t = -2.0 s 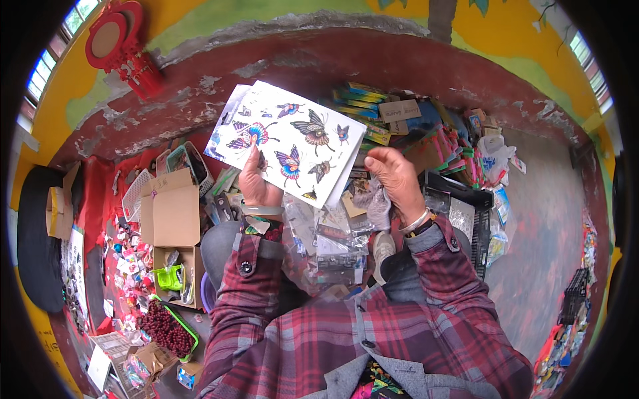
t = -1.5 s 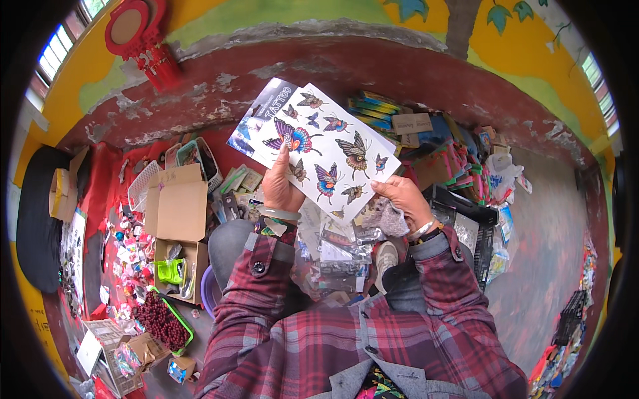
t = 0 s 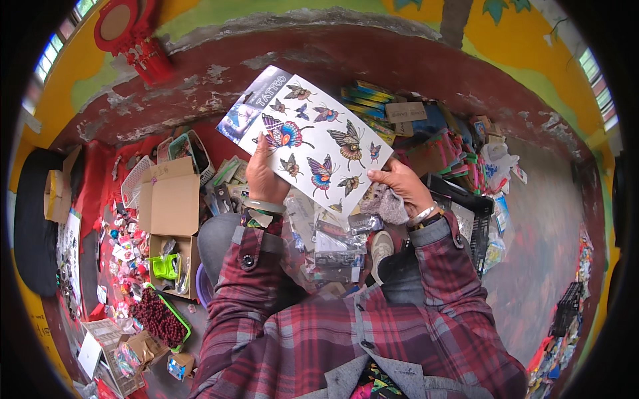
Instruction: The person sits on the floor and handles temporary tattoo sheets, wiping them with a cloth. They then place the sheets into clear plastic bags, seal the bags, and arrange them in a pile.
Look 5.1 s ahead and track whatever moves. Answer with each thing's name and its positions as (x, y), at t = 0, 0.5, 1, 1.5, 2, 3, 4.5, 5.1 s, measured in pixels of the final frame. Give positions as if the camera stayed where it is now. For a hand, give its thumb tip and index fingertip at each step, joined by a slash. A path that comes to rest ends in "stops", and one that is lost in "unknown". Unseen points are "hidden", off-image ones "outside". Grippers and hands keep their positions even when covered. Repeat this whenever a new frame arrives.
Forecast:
butterfly tattoo sheets with black backing card: (307, 141) (309, 145) (313, 151) (344, 182) (333, 165) (342, 170) (327, 159) (308, 142)
grey wiping cloth: (389, 204) (384, 205) (396, 162) (350, 157) (408, 161) (401, 194) (412, 152) (304, 187)
left hand: (261, 135)/(280, 122) (265, 144)/(283, 127) (292, 149)/(307, 138) (328, 164)/(353, 156) (306, 158)/(318, 153) (319, 168)/(329, 157) (295, 153)/(304, 151) (265, 138)/(289, 126)
right hand: (370, 166)/(366, 161) (367, 174)/(367, 180) (426, 128)/(405, 123) (360, 148)/(365, 123) (424, 139)/(416, 129) (387, 158)/(391, 165) (425, 128)/(425, 117) (320, 202)/(301, 187)

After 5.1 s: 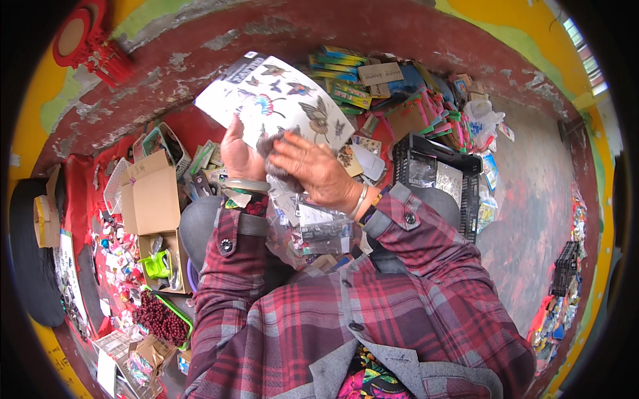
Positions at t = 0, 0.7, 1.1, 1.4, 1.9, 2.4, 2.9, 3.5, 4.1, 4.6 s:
butterfly tattoo sheets with black backing card: (278, 112) (256, 105) (271, 93) (299, 102) (315, 114) (316, 111) (323, 111) (320, 114) (321, 116) (320, 120)
grey wiping cloth: (278, 160) (332, 190) (354, 180) (395, 167) (410, 167) (406, 159) stops
left hand: (232, 114)/(256, 98) (206, 117)/(221, 93) (186, 121)/(202, 94) (202, 116)/(208, 107) (225, 118)/(239, 108) (223, 118)/(239, 109) (233, 118)/(246, 109) (235, 119)/(246, 108) (237, 117)/(247, 114) (253, 123)/(260, 115)
right hand: (297, 173)/(274, 159) (316, 140)/(304, 157) (337, 139)/(337, 152) (380, 130)/(374, 133) (396, 132)/(396, 138) (391, 127)/(395, 138) (393, 127)/(399, 136) (392, 128)/(395, 134) (392, 133)/(390, 132) (391, 131)/(390, 134)

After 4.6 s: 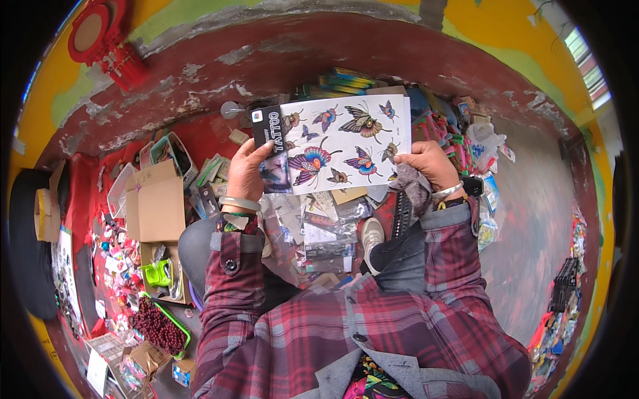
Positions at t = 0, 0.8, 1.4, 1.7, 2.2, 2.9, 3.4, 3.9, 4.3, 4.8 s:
butterfly tattoo sheets with black backing card: (332, 144) (331, 146) (329, 145) (328, 148) (308, 109) (354, 102) (320, 173) (320, 173) (322, 172) (326, 171)
grey wiping cloth: (411, 186) (418, 184) (413, 185) (413, 187) (411, 193) (406, 169) (401, 151) (372, 184) (379, 189) (383, 194)
left hand: (268, 143)/(274, 135) (271, 150)/(278, 145) (271, 149)/(277, 144) (276, 153)/(279, 144) (254, 144)/(255, 134) (273, 137)/(287, 127) (278, 148)/(301, 142) (299, 159)/(309, 148) (303, 159)/(313, 150) (289, 149)/(302, 146)
right hand: (398, 157)/(397, 160) (403, 148)/(402, 160) (402, 148)/(396, 155) (401, 147)/(395, 155) (400, 157)/(383, 148) (360, 150)/(355, 138) (368, 159)/(348, 142) (364, 152)/(360, 145) (365, 149)/(367, 154) (367, 154)/(369, 159)

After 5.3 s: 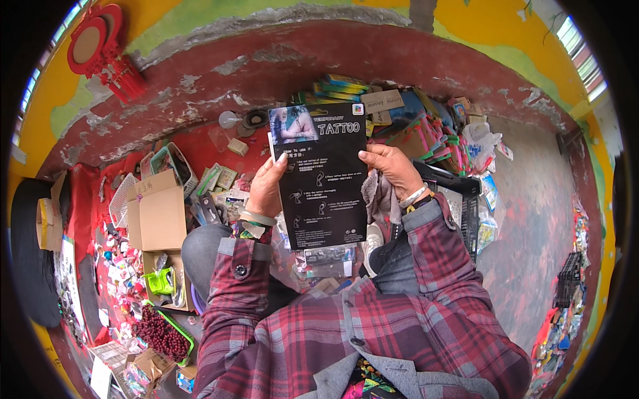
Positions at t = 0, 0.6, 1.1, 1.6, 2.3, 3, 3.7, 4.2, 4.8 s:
butterfly tattoo sheets with black backing card: (319, 175) (320, 180) (318, 176) (318, 180) (332, 189) (337, 198) (341, 202) (342, 198) (322, 187)
grey wiping cloth: (379, 196) (379, 198) (378, 193) (377, 195) (322, 150) (359, 173) (361, 177) (385, 136) (313, 169)
left hand: (283, 156)/(297, 148) (293, 160)/(303, 157) (290, 160)/(302, 156) (292, 170)/(304, 158) (305, 177)/(316, 163) (318, 193)/(331, 177) (327, 196)/(340, 182) (319, 176)/(331, 167) (283, 154)/(312, 150)
right hand: (362, 154)/(360, 158) (362, 153)/(371, 168) (362, 156)/(365, 156) (360, 158)/(360, 158) (325, 170)/(315, 150) (351, 147)/(363, 123) (351, 150)/(361, 133) (408, 110)/(411, 104) (308, 196)/(304, 170)

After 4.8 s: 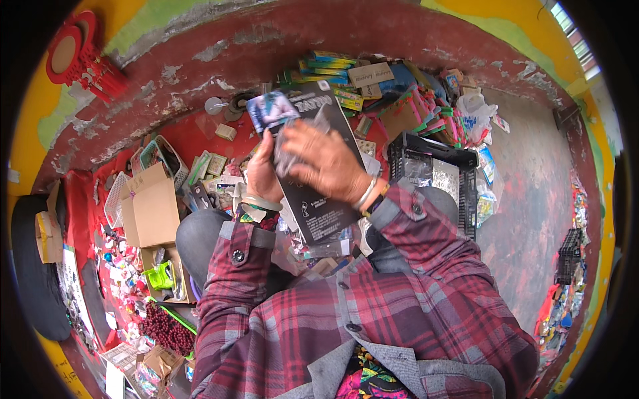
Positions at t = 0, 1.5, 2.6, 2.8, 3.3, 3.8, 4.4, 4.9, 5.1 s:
butterfly tattoo sheets with black backing card: (310, 165) (318, 170) (309, 136) (296, 134) (278, 122) (253, 119) (258, 123) (263, 125) (289, 131)
grey wiping cloth: (297, 146) (377, 123) (351, 127) (364, 99) (303, 153) (371, 129) (411, 149) (392, 169) (392, 169)
left hand: (265, 133)/(296, 127) (262, 149)/(288, 136) (277, 144)/(300, 136) (276, 140)/(294, 132) (246, 133)/(277, 122) (219, 130)/(240, 117) (228, 131)/(246, 120) (235, 131)/(253, 123) (254, 129)/(271, 121)
right hand: (293, 175)/(287, 147) (379, 96)/(364, 92) (353, 113)/(348, 106) (358, 105)/(362, 85) (300, 184)/(278, 157) (373, 125)/(379, 114) (427, 124)/(425, 120) (428, 188)/(432, 180) (389, 156)/(400, 123)

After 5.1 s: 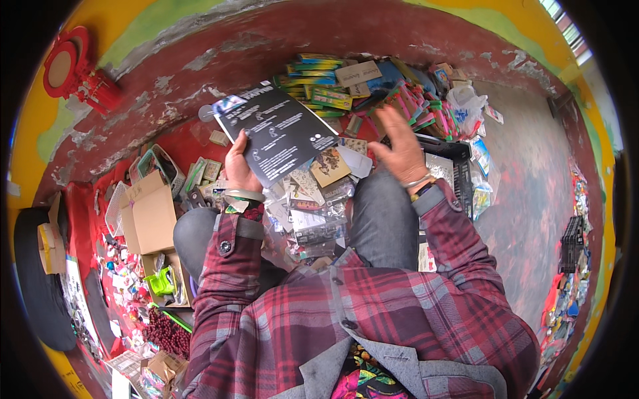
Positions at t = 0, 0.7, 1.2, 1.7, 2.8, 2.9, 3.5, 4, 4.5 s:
butterfly tattoo sheets with black backing card: (275, 132) (310, 115) (334, 94) (331, 96) (325, 97) (328, 96) (333, 104) (401, 95) (424, 179)
clear plastic bag: hidden (268, 193) (268, 193) (269, 191) (216, 280) (214, 272) (210, 271) (231, 270) (245, 241)
left hand: (241, 132)/(257, 124) (216, 135)/(235, 134) (257, 204)/(258, 206) (251, 193)/(255, 194) (203, 271)/(199, 258) (210, 272)/(199, 259) (261, 256)/(241, 230) (222, 276)/(203, 263) (181, 251)/(182, 246)
right hand: (374, 150)/(382, 117) (345, 120)/(345, 119) (371, 110)/(372, 104) (368, 110)/(369, 105) (371, 123)/(368, 111) (372, 123)/(370, 110) (385, 140)/(379, 127) (433, 140)/(425, 127) (439, 204)/(435, 199)

